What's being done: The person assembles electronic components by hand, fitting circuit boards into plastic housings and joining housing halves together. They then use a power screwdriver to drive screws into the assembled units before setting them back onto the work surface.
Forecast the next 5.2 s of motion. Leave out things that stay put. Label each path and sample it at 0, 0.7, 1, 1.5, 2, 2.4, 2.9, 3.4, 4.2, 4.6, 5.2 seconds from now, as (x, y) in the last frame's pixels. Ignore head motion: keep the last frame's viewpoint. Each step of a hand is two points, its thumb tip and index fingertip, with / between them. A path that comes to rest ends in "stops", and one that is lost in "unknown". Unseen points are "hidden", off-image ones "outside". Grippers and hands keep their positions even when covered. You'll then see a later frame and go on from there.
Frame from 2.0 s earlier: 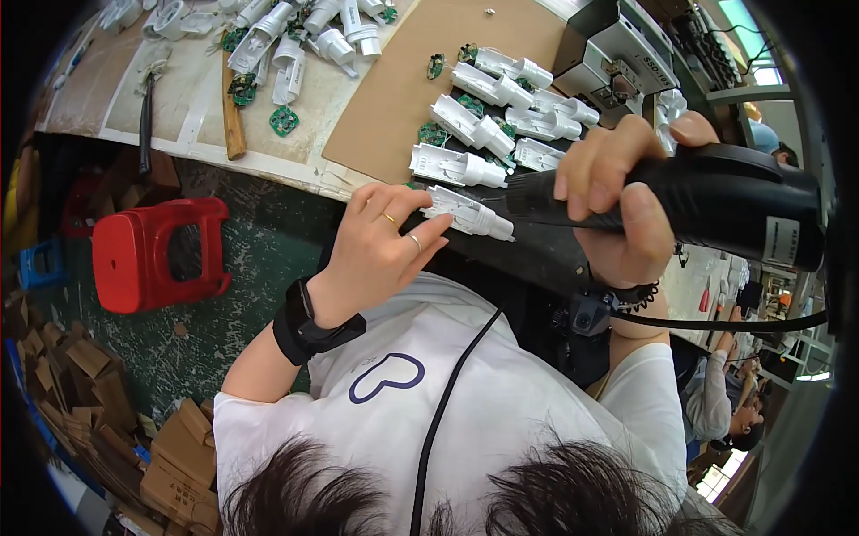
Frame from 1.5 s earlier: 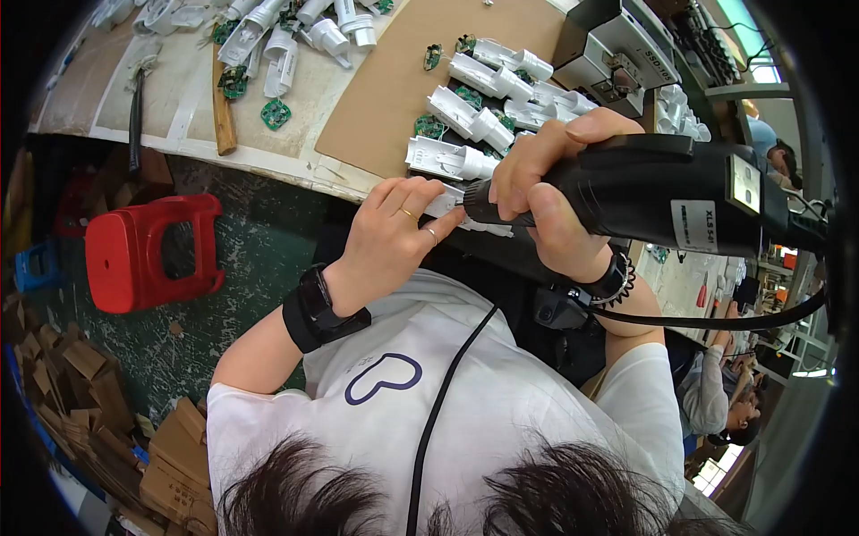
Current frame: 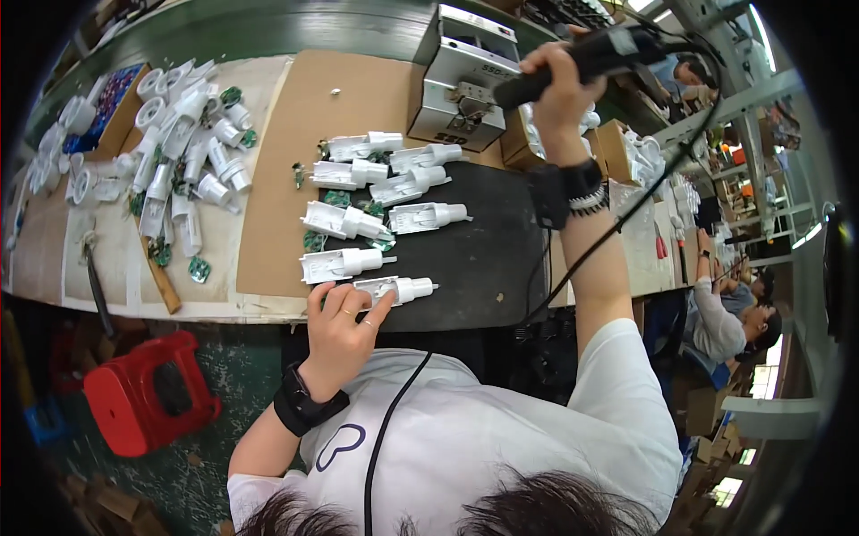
black corded power screwdriver: (577, 67) (543, 51) (564, 93) (544, 69) (479, 173) (386, 194) (373, 203) (376, 200) (544, 59) (575, 102) (388, 124)
white plastic housing with circuit board: (342, 264) (342, 264) (342, 264) (342, 264) (342, 264) (334, 267) (332, 268) (331, 267) (376, 260) stops
left hand: (370, 314)/(389, 295) (324, 299)/(321, 281) (324, 302)/(323, 282) (329, 304)/(328, 283) (352, 297)/(346, 264) (346, 294)/(346, 273) (343, 290)/(345, 276) (339, 289)/(347, 273) (352, 281)/(355, 261) (352, 256)/(338, 224) (370, 269)/(344, 232)
right hand: (557, 47)/(563, 35) (517, 41)/(531, 24) (526, 70)/(538, 54) (516, 60)/(527, 43) (451, 179)/(459, 65) (316, 250)/(312, 178) (308, 257)/(302, 197) (319, 244)/(317, 186) (528, 45)/(540, 32) (562, 78)/(571, 36) (321, 174)/(328, 105)

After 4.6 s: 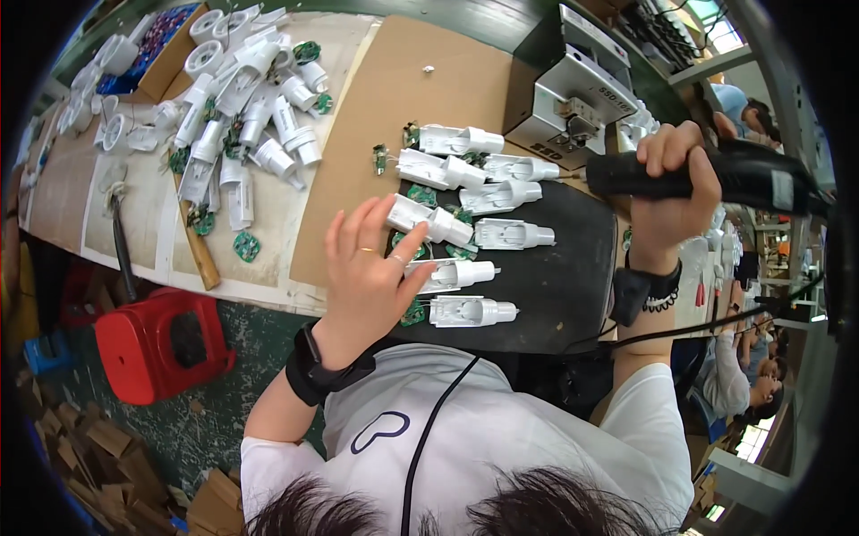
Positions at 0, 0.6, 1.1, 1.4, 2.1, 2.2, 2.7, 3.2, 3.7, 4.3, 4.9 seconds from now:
black corded power screwdriver: (698, 176) (540, 161) (512, 156) (510, 152) (666, 110) (668, 117) (679, 172) (567, 97) (537, 97) (546, 93) (695, 131)
left hand: (423, 262)/(415, 226) (439, 278)/(417, 233) (442, 279)/(418, 234) (443, 278)/(418, 236) (418, 260)/(403, 220) (418, 260)/(404, 220) (452, 247)/(429, 200) (462, 235)/(428, 179) (464, 240)/(429, 186) (463, 240)/(430, 185) (489, 277)/(477, 216)
right hand: (696, 150)/(709, 103) (436, 191)/(459, 108) (413, 186)/(432, 122) (411, 188)/(430, 130) (648, 91)/(667, 73) (640, 98)/(660, 80) (672, 153)/(701, 93) (485, 106)/(506, 43) (447, 116)/(470, 61) (475, 107)/(491, 53) (684, 107)/(694, 89)

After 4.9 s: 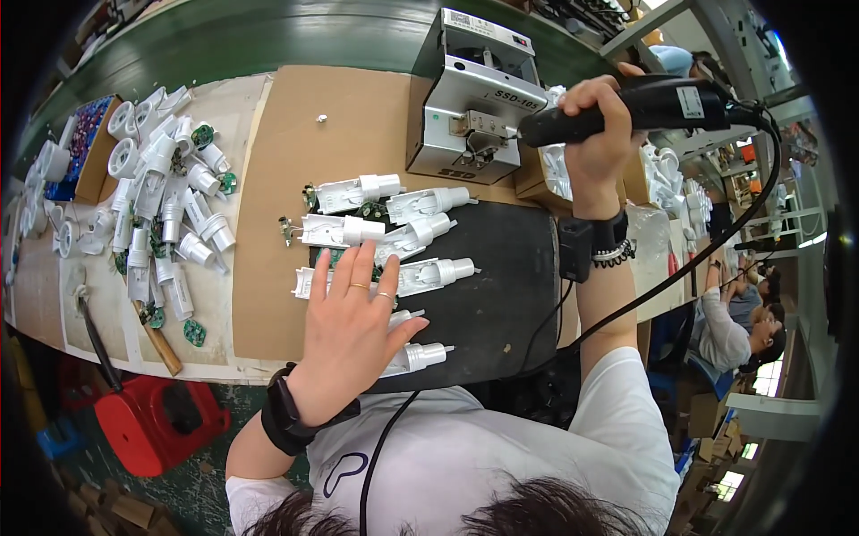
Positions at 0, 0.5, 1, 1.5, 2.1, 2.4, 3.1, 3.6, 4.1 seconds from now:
black corded power screwdriver: (620, 111) (595, 139) (559, 208) (514, 213) (507, 210) (516, 215) (505, 221) (513, 217) (628, 115)
left hand: (415, 322)/(389, 264) (435, 310)/(401, 255) (445, 314)/(405, 256) (447, 314)/(406, 268) (448, 315)/(408, 270) (446, 314)/(408, 265) (446, 315)/(408, 273) (445, 313)/(408, 269) (437, 298)/(412, 238)
right hand: (601, 87)/(611, 62) (557, 119)/(573, 80) (487, 234)/(507, 148) (429, 246)/(451, 175) (428, 245)/(447, 170) (437, 248)/(456, 167) (417, 249)/(438, 191) (412, 249)/(432, 199) (603, 93)/(621, 52)

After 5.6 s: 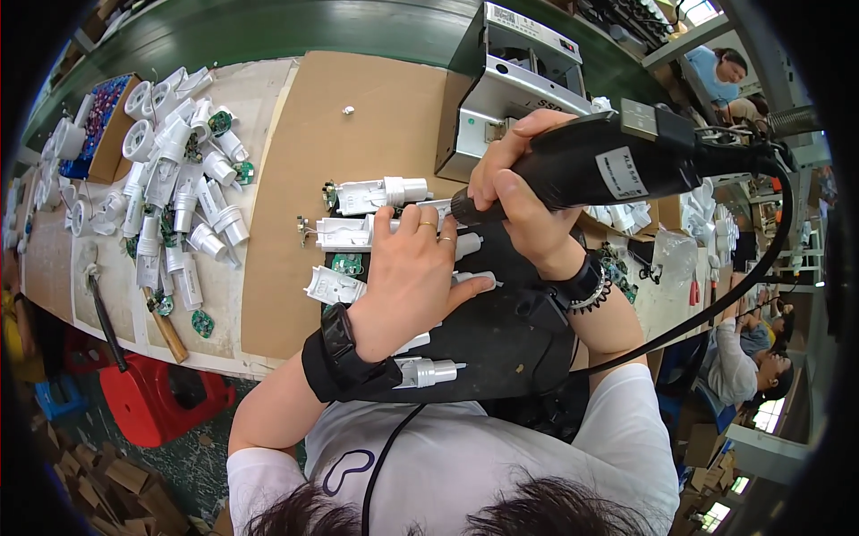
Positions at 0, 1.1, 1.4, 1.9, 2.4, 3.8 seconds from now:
black corded power screwdriver: (574, 165) (663, 159) (629, 104) (648, 182) (477, 102) (447, 119)
left hand: (483, 282)/(444, 225) (476, 279)/(445, 226) (439, 295)/(413, 248) (387, 256)/(361, 205) (411, 261)/(376, 198) (419, 263)/(379, 215)
right hand: (489, 176)/(513, 120) (621, 127)/(641, 82) (595, 87)/(615, 54) (601, 162)/(627, 82) (383, 131)/(404, 51) (351, 159)/(373, 103)

